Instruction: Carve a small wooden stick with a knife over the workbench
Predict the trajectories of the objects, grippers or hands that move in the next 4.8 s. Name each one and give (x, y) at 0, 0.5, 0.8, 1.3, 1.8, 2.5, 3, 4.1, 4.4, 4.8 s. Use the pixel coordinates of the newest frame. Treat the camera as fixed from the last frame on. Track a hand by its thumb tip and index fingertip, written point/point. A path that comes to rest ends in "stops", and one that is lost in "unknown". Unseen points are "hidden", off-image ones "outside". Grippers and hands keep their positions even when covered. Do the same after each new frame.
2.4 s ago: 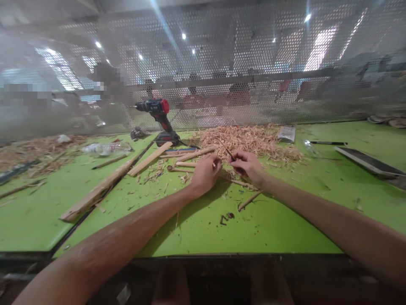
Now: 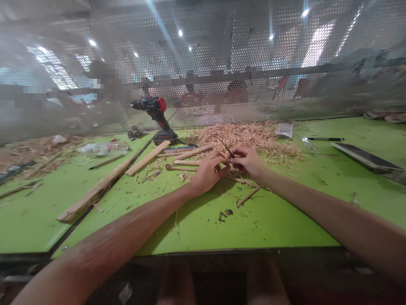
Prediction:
thin metal carving knife: (230, 152) (232, 149) (231, 150) (230, 149) (229, 151) (216, 156) (215, 163) (218, 163) (220, 159) (227, 158)
right hand: (222, 158)/(229, 159) (223, 154)/(231, 157) (224, 156)/(230, 157) (222, 156)/(230, 158) (223, 158)/(228, 157) (222, 162)/(221, 164) (223, 165)/(220, 167) (221, 166)/(224, 169) (224, 163)/(224, 167) (221, 159)/(225, 166)

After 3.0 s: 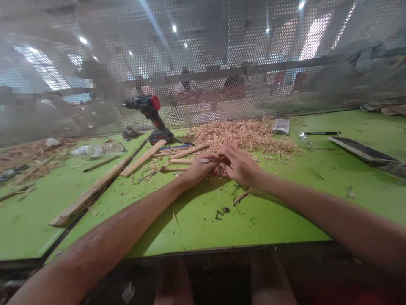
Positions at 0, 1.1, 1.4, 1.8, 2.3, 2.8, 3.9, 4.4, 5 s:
thin metal carving knife: (211, 161) (214, 161) (216, 157) (223, 156) (229, 152) (226, 154) (228, 156) (241, 146) (238, 142)
small wooden stick: (219, 164) (219, 162) (219, 160) (218, 157) (221, 154) (220, 157) (220, 157) (236, 149) (232, 148)
left hand: (225, 163)/(219, 168) (220, 163)/(219, 164) (223, 161)/(220, 161) (222, 159)/(219, 162) (222, 159)/(219, 162) (223, 161)/(219, 163) (224, 161)/(220, 164) (221, 162)/(219, 162) (220, 157)/(215, 161)
right hand: (219, 163)/(217, 165) (218, 164)/(221, 167) (221, 161)/(221, 165) (217, 156)/(222, 163) (216, 153)/(223, 162) (213, 157)/(221, 164) (216, 157)/(216, 162) (233, 153)/(233, 155) (226, 145)/(232, 150)

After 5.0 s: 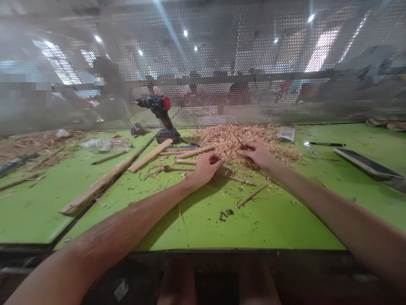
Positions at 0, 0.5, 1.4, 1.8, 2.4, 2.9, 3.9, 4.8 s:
thin metal carving knife: (244, 147) (251, 143) (256, 145) (259, 143) (248, 153) (246, 153) (251, 147) (236, 158)
small wooden stick: (238, 152) (241, 147) (241, 144) (247, 141) (238, 147) (233, 153) (232, 157) (226, 159)
left hand: (225, 160)/(220, 164) (220, 161)/(223, 158) (224, 158)/(224, 158) (209, 149)/(206, 141) (224, 158)/(227, 149) (228, 159)/(231, 161) (235, 162)/(232, 168) (226, 159)/(227, 162)
right hand: (232, 149)/(238, 155) (241, 144)/(245, 144) (239, 142)/(245, 146) (247, 139)/(251, 139) (234, 146)/(236, 148) (229, 153)/(233, 153) (226, 155)/(234, 158) (221, 158)/(228, 170)

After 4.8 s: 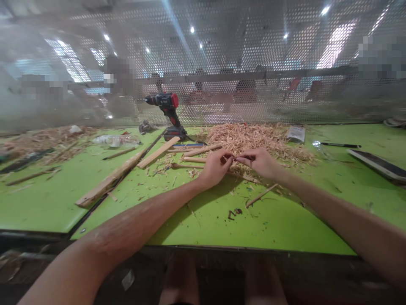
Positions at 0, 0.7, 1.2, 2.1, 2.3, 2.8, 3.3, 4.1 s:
right hand: (230, 157)/(236, 169) (229, 157)/(235, 166) (229, 160)/(236, 169) (230, 162)/(235, 170) (232, 161)/(235, 170) (231, 162)/(235, 169) (232, 161)/(235, 169) (236, 163)/(234, 171)

